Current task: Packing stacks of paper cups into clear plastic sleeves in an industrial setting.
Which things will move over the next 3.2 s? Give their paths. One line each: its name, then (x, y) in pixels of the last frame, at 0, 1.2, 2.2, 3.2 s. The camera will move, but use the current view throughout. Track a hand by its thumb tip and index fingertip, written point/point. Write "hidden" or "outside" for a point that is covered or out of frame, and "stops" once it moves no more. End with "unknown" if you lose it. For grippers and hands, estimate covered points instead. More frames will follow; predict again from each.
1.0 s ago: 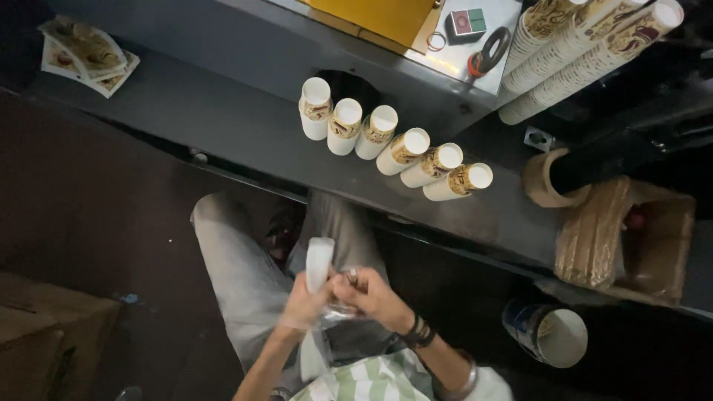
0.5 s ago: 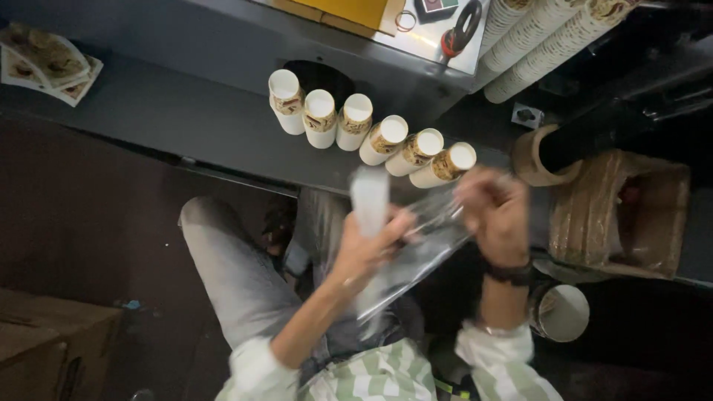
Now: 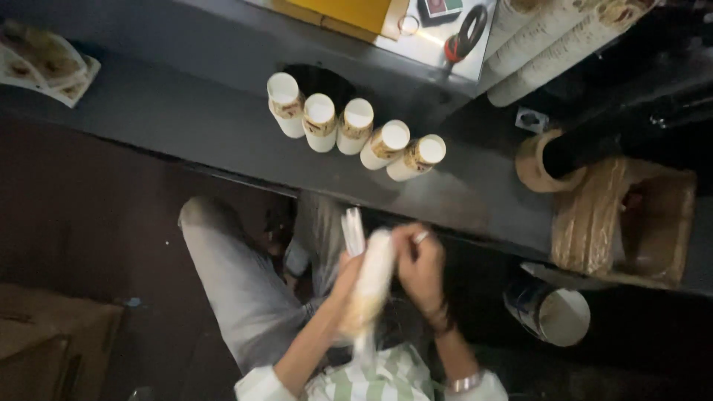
bundle of clear plastic sleeves: (355, 247) hidden (282, 303) (354, 318)
clear plastic sleeve: hidden hidden (284, 331) (351, 358)
right hand: (391, 243)/(390, 238) (310, 263)/(300, 250) (339, 286)/(333, 280) (356, 340)/(344, 326)

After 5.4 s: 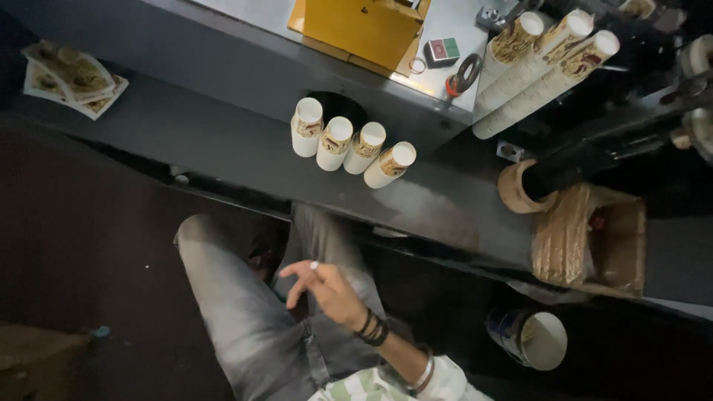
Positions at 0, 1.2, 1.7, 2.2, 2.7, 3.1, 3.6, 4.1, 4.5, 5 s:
bundle of clear plastic sleeves: hidden (276, 304) (291, 298) (327, 222) (329, 262) (280, 318) (261, 317) (244, 320) (281, 303) (295, 268)
stack of printed paper cups: (390, 165) (390, 165) (390, 165) (390, 165) (353, 276) (315, 352) (293, 344) outside stops
clear plastic sleeve: hidden (277, 335) (251, 319) (369, 241) (326, 298) (289, 369) (279, 353) outside stops
clear plastic sleeve: hidden hidden hidden hidden hidden hidden hidden hidden (322, 278) (292, 281)
right hand: (301, 273)/(283, 277) (306, 287)/(291, 274) (323, 297)/(316, 306) (401, 202)/(400, 203) (373, 231)/(366, 229) (345, 284)/(334, 286) (319, 280)/(309, 262) (290, 296)/(286, 284) (332, 245)/(333, 257) (327, 243)/(315, 242)

